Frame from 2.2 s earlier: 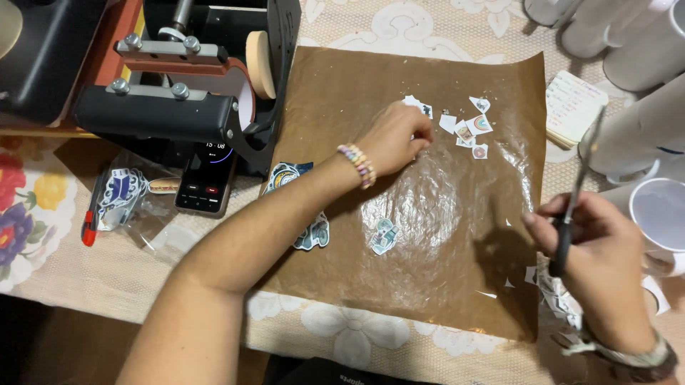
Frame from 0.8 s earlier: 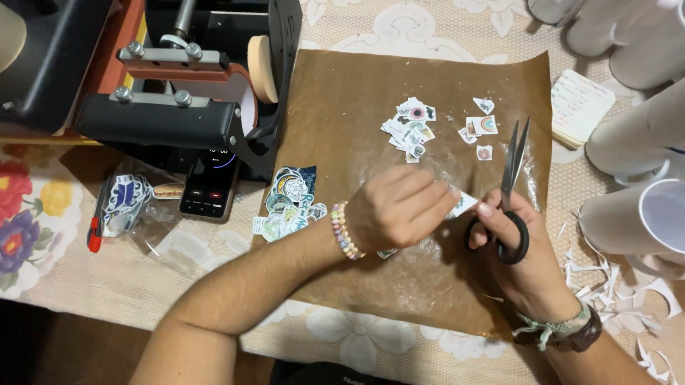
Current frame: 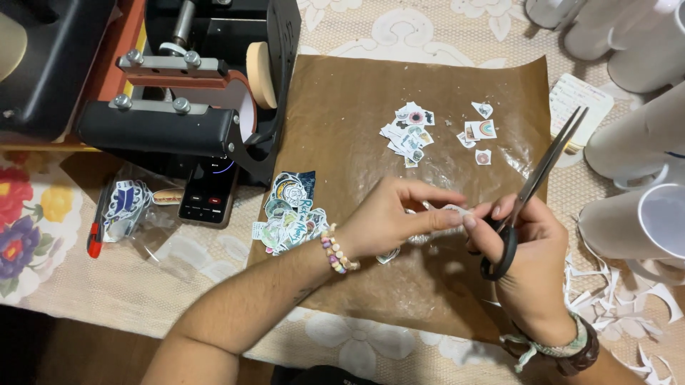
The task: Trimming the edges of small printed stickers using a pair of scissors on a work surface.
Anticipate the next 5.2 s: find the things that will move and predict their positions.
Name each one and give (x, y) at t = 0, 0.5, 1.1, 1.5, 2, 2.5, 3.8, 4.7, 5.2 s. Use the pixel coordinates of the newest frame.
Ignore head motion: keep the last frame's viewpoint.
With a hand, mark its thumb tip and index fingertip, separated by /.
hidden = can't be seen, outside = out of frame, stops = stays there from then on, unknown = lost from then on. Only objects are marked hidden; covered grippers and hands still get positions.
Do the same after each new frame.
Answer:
black-handled scissors: (520, 203) (536, 205) (523, 203) (524, 199) (528, 197) (536, 195) (480, 223) stops
small white sticker with dark teal design: (458, 211) (472, 205) (465, 210) (470, 204) (468, 196) (467, 186) (471, 192) (470, 198) (467, 200)
left hand: (459, 220)/(466, 201) (418, 164)/(428, 177) (459, 201)/(450, 161) (469, 203)/(466, 203) (462, 201)/(459, 202) (470, 184)/(463, 190) (476, 190)/(471, 202) (470, 197)/(467, 197) (464, 199)/(467, 197)
right hand: (468, 218)/(496, 219) (490, 209)/(520, 216) (477, 217)/(504, 219) (477, 209)/(505, 213) (480, 209)/(508, 212) (491, 213)/(506, 217) (444, 245)/(463, 252) (442, 251)/(463, 253) (445, 254)/(470, 258)

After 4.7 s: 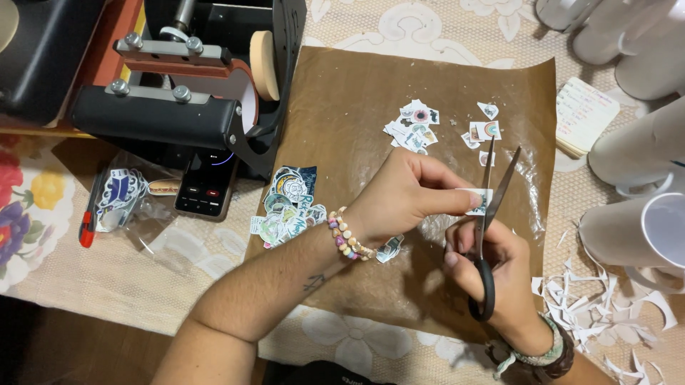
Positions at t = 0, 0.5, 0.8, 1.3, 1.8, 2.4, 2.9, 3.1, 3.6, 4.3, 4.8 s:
black-handled scissors: (484, 229) (484, 230) (482, 230) (489, 226) (484, 235) (498, 230) (489, 224) (489, 224) (492, 226) (494, 256) (498, 230)
small white sticker with dark teal design: (479, 201) (476, 203) (475, 206) (481, 203) (472, 210) (483, 200) (482, 195) (482, 196) (483, 199) (471, 225) (491, 197)
left hand: (479, 200)/(476, 199) (473, 202)/(476, 200) (478, 205)/(476, 221) (485, 207)/(480, 222) (471, 209)/(469, 208) (483, 207)/(481, 206) (478, 195)/(480, 187) (479, 197)/(483, 200) (483, 199)/(484, 210) (474, 225)/(472, 220) (484, 206)/(485, 201)
right hand: (447, 253)/(468, 256) (450, 256)/(475, 261) (451, 257)/(473, 258) (456, 250)/(476, 256) (455, 262)/(475, 267) (465, 259)/(487, 264) (453, 249)/(474, 254) (454, 249)/(474, 253) (457, 250)/(476, 255) (471, 290)/(491, 295) (466, 259)/(482, 265)

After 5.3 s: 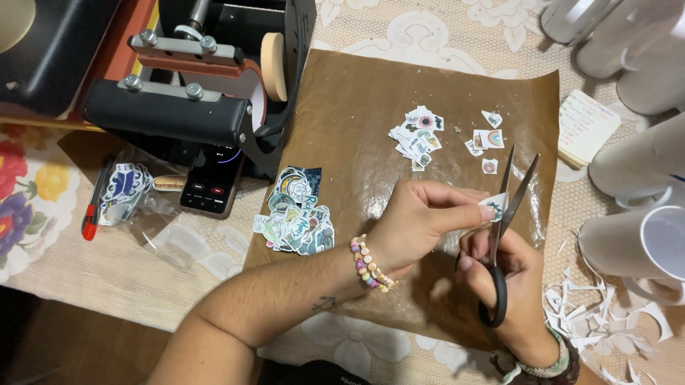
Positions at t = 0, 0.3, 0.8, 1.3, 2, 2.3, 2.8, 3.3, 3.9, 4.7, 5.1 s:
black-handled scissors: (497, 235) (498, 236) (502, 242) (505, 265) (500, 261) (506, 251) (508, 248) (512, 260) (506, 263) stops
small white sticker with dark teal design: (495, 207) (494, 209) (494, 217) (490, 234) (488, 234) (495, 226) (500, 225) (497, 231) (492, 234) (493, 228) (490, 227)
left hand: (492, 216)/(482, 228) (488, 214)/(487, 215) (488, 223)/(489, 214) (483, 239)/(482, 235) (483, 240)/(478, 234) (490, 231)/(490, 223) (493, 231)/(494, 223) (492, 233)/(491, 225) (492, 233)/(493, 223) (491, 228)/(491, 219) (491, 224)/(489, 219)
right hand: (463, 257)/(479, 264) (465, 260)/(484, 265) (470, 270)/(490, 276) (484, 298)/(504, 300) (476, 291)/(496, 291) (475, 279)/(498, 279) (476, 275)/(496, 282) (485, 291)/(504, 295) (479, 293)/(500, 295) (480, 285)/(500, 289) (478, 290)/(498, 295)

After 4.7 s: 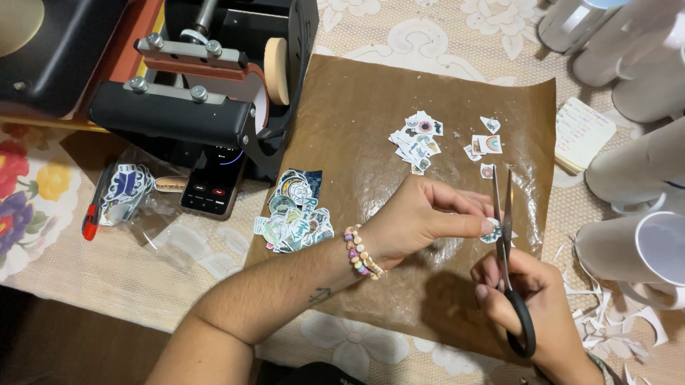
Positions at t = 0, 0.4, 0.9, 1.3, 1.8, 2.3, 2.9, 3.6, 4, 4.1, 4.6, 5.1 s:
black-handled scissors: (504, 259) (502, 263) (504, 251) (504, 254) (504, 278) (498, 271) (502, 278) (495, 276) (498, 272) (499, 273) (494, 281) (496, 231)
small white sticker with dark teal design: (491, 231) (488, 230) (493, 222) (493, 226) (486, 245) (486, 244) (485, 246) (480, 249) (485, 246) (485, 243) (478, 259) (494, 212)
left hand: (489, 231)/(490, 222) (489, 227)/(487, 222) (488, 228)/(491, 218) (488, 232)/(489, 224) (484, 247)/(485, 242) (483, 247)/(481, 239) (483, 245)/(484, 241) (481, 249)/(480, 245) (483, 247)/(484, 239) (484, 241)/(486, 236) (478, 258)/(475, 254) (489, 221)/(486, 229)
right hand: (478, 288)/(498, 291) (476, 292)/(496, 298) (472, 278)/(493, 283) (476, 282)/(494, 285) (486, 309)/(506, 315) (473, 298)/(493, 301) (478, 306)/(498, 312) (470, 302)/(491, 306) (470, 299)/(492, 302) (474, 301)/(492, 305) (466, 307)/(487, 312) (461, 253)/(480, 262)

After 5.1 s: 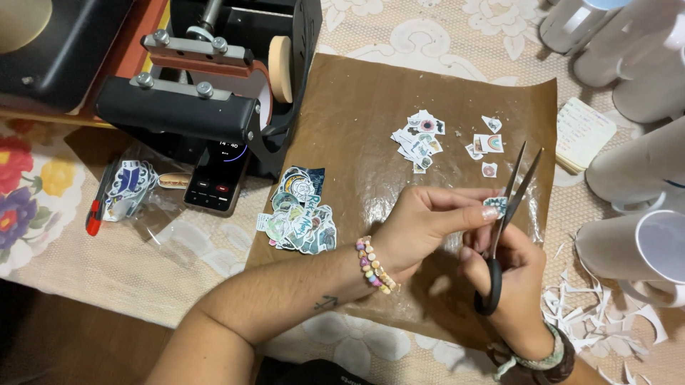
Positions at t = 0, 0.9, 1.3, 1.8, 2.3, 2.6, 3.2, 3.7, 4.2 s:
black-handled scissors: (498, 228) (496, 230) (497, 256) (495, 258) (501, 248) (504, 243) (507, 248) (511, 255) (536, 246)
small white sticker with dark teal design: (496, 207) (491, 211) (484, 228) (483, 233) (493, 228) (499, 226) (501, 226) (499, 227) (495, 217)
left hand: (491, 217)/(488, 224) (485, 219)/(488, 215) (478, 235)/(480, 227) (478, 238)/(478, 233) (486, 233)/(487, 226) (494, 232)/(492, 235) (501, 236)/(491, 250) (494, 232)/(492, 227) (488, 221)/(488, 215)
right hand: (462, 249)/(482, 258) (465, 255)/(482, 260) (470, 282)/(490, 285) (468, 284)/(489, 284) (467, 272)/(489, 278) (471, 267)/(488, 272) (474, 271)/(492, 278) (480, 281)/(498, 286) (490, 262)/(510, 266)

